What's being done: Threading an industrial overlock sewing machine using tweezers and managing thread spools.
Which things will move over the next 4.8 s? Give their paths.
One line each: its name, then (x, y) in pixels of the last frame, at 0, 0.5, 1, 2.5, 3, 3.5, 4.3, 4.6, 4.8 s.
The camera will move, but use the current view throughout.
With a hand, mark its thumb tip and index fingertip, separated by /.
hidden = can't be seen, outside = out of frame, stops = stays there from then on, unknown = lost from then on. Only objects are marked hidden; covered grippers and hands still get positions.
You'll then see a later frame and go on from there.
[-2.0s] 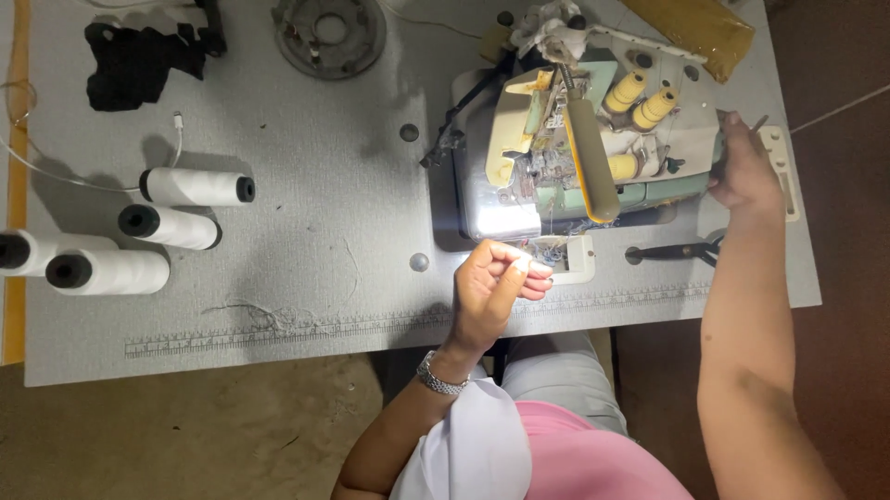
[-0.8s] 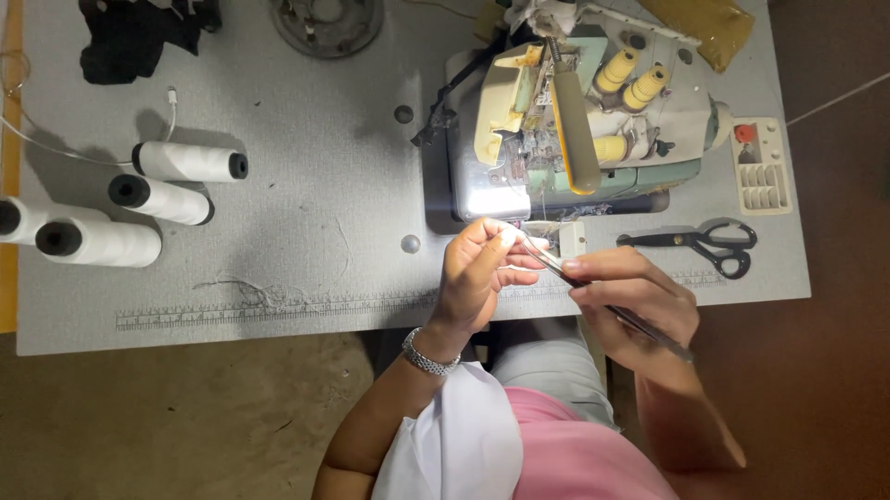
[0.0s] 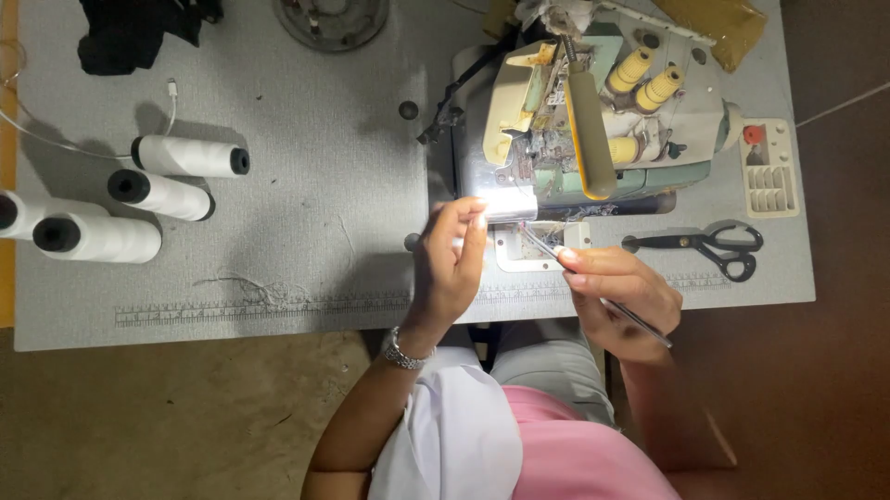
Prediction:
metal tweezers: (598, 289) (571, 222) (559, 219) (553, 214) stops
left hand: (479, 217)/(490, 209) (506, 156)/(522, 149) (518, 147)/(526, 141) (523, 142)/(531, 140) (522, 138)/(530, 134) (513, 136)/(519, 120) (515, 143)/(522, 126) (516, 136)/(524, 124) (515, 135)/(521, 129)
right hand: (565, 275)/(565, 282) (553, 202)/(556, 214) (543, 197)/(544, 209) (535, 194)/(538, 201) stops

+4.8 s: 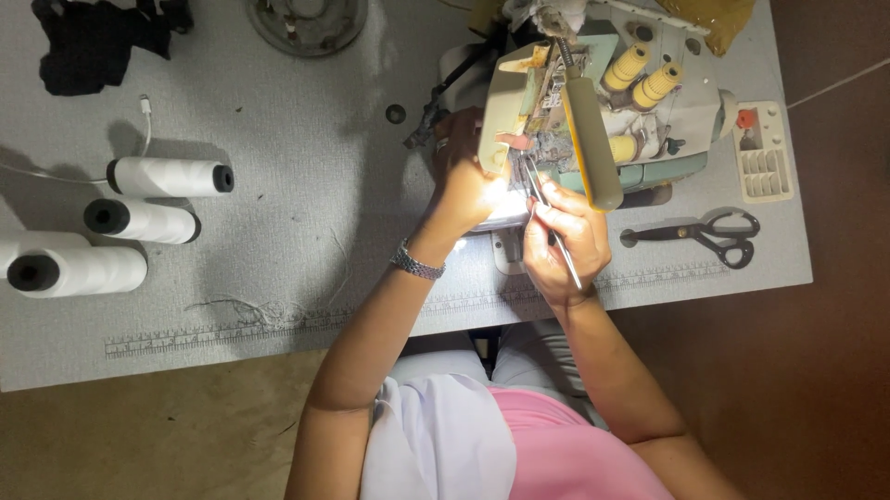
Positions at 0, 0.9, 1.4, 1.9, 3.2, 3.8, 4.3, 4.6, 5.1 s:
metal tweezers: (552, 224) (551, 221) (553, 225) (607, 265) (584, 230) (669, 304) (721, 331) (670, 339) (615, 323)
thin sewing thread: hidden hidden hidden hidden (540, 223) (578, 236) (559, 228) (565, 233) (564, 234)
left hand: (508, 139)/(514, 133) (525, 153)/(509, 136) (513, 141)/(503, 135) (407, 179)/(409, 179) (451, 185)/(440, 191) (583, 273)/(594, 266) (542, 255)/(542, 255) (531, 248)/(536, 250) (506, 234)/(520, 249)
right hand: (534, 201)/(535, 209) (533, 200)/(534, 207) (536, 210)/(540, 218) (585, 245)/(600, 255) (551, 234)/(551, 232) (610, 315)/(609, 322) (729, 329)/(653, 318) (610, 316)/(630, 321) (569, 303)/(578, 319)

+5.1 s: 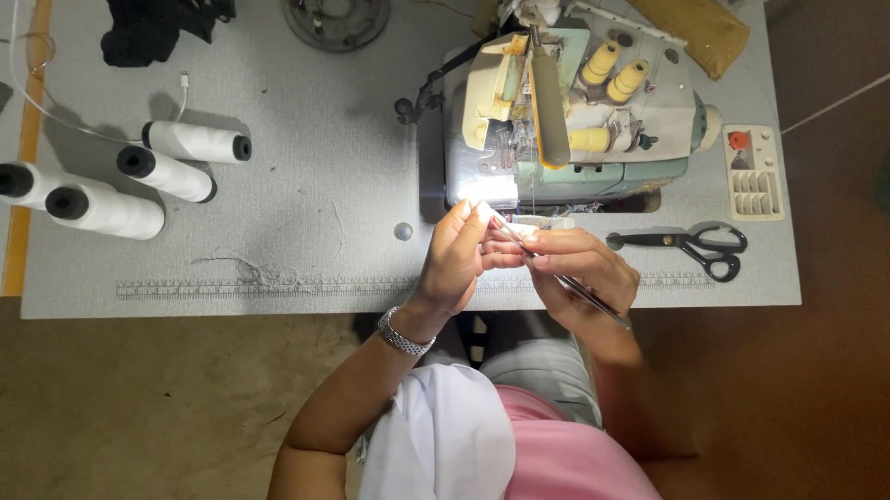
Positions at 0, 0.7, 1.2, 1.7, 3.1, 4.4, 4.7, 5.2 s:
metal tweezers: (563, 275) (566, 252) (543, 205) (536, 207) (532, 194) (531, 194) (534, 197) (592, 235)
thin sewing thread: (531, 203) (504, 191) hidden hidden hidden hidden hidden hidden
left hand: (484, 207)/(497, 224) (459, 178)/(475, 162) (492, 136)/(499, 142) (480, 107)/(471, 110) (493, 138)/(505, 137) (506, 132)/(511, 126) (494, 123)/(499, 127) (395, 143)/(400, 142)
right hand: (524, 256)/(529, 269) (533, 227)/(540, 239) (524, 182)/(527, 197) (519, 181)/(523, 196) (515, 169)/(517, 183) (513, 170)/(516, 181) (514, 173)/(518, 185) (569, 205)/(581, 221)

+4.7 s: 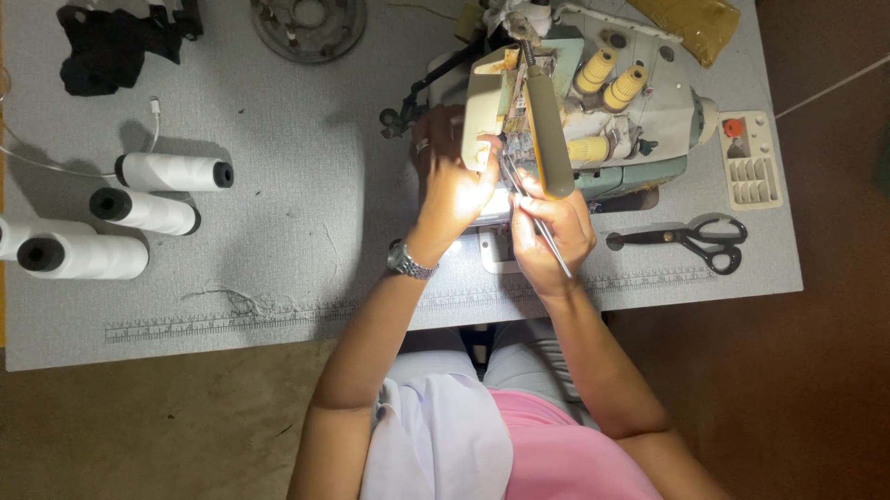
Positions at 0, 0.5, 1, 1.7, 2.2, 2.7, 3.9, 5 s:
metal tweezers: (538, 217) (603, 257) (685, 270) (596, 250) (809, 93) outside outside (556, 27)
cream hinged machine cover: (487, 104) (487, 104) (482, 104) (564, 101) stops
black presser foot arm: (414, 97) (414, 97) (414, 97) (414, 97) (442, 105) (492, 140) hidden hidden
left hand: (491, 141)/(496, 144) (388, 165)/(393, 165) (455, 142)/(432, 93) (511, 202)/(525, 173) (423, 138)/(420, 115) (474, 163)/(480, 128) (474, 182)/(492, 147) (559, 146)/(593, 135)
right hand: (516, 192)/(521, 206) (577, 226)/(591, 243) (652, 216)/(639, 214) (604, 198)/(593, 168) (826, 53)/(778, 35) outside outside/(489, 34) (538, 24)/(513, 12)

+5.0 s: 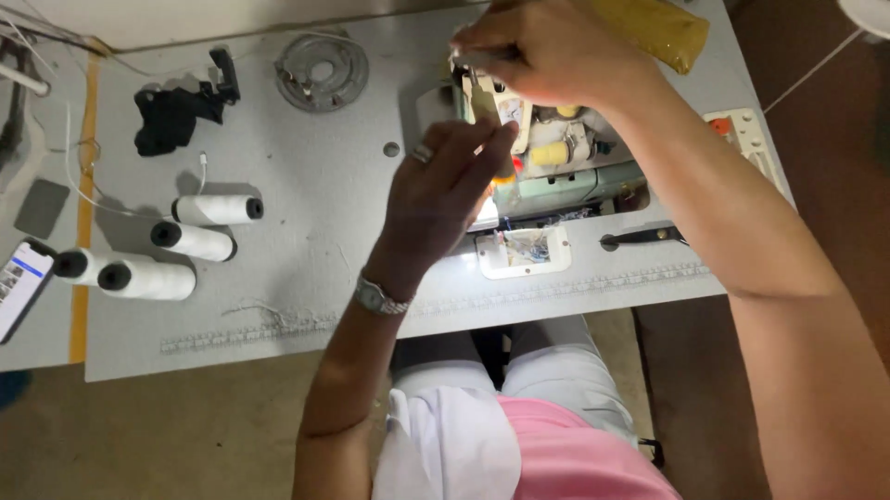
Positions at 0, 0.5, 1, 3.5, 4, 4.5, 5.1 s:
metal tweezers: (487, 53) (485, 37) (497, 23) (726, 154) stops
grey-blue fabric piece with pink print: hidden hidden hidden outside outside outside (592, 347)
left hand: (495, 144)/(508, 129) (489, 109)/(511, 111) (475, 129)/(506, 123) unknown
right hand: (466, 51)/(451, 46) (456, 56)/(461, 35) (475, 36)/(488, 19) outside outside outside (509, 92)/(511, 77)

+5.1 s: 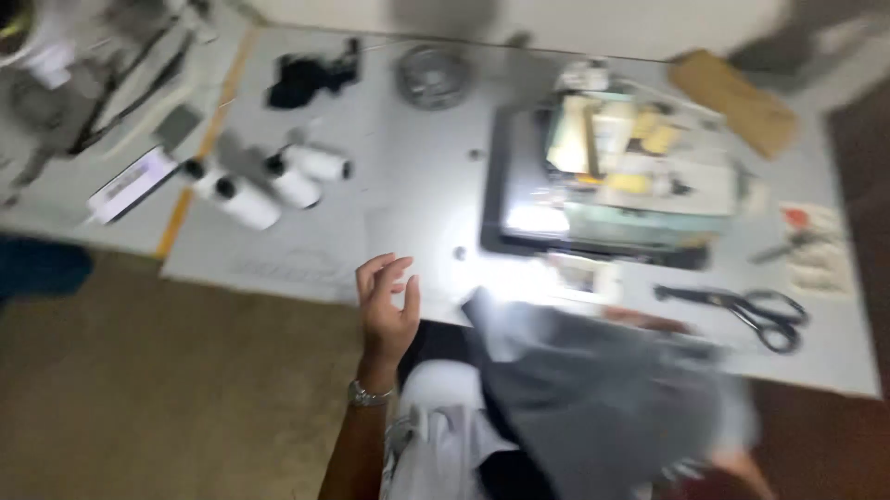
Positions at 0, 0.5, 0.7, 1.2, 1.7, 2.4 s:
grey-blue fabric piece with pink print: (605, 396) (420, 173) stops
left hand: (412, 278)/(409, 262) (260, 287)/(246, 290) (250, 261)/(220, 276) (245, 259)/(218, 274) (240, 262)/(230, 270) (338, 353)/(335, 360)
right hand: (592, 140)/(598, 128) (462, 256)/(491, 209) (501, 281)/(515, 253) (501, 289)/(506, 282) (458, 315)/(463, 309) (336, 300)/(311, 284)

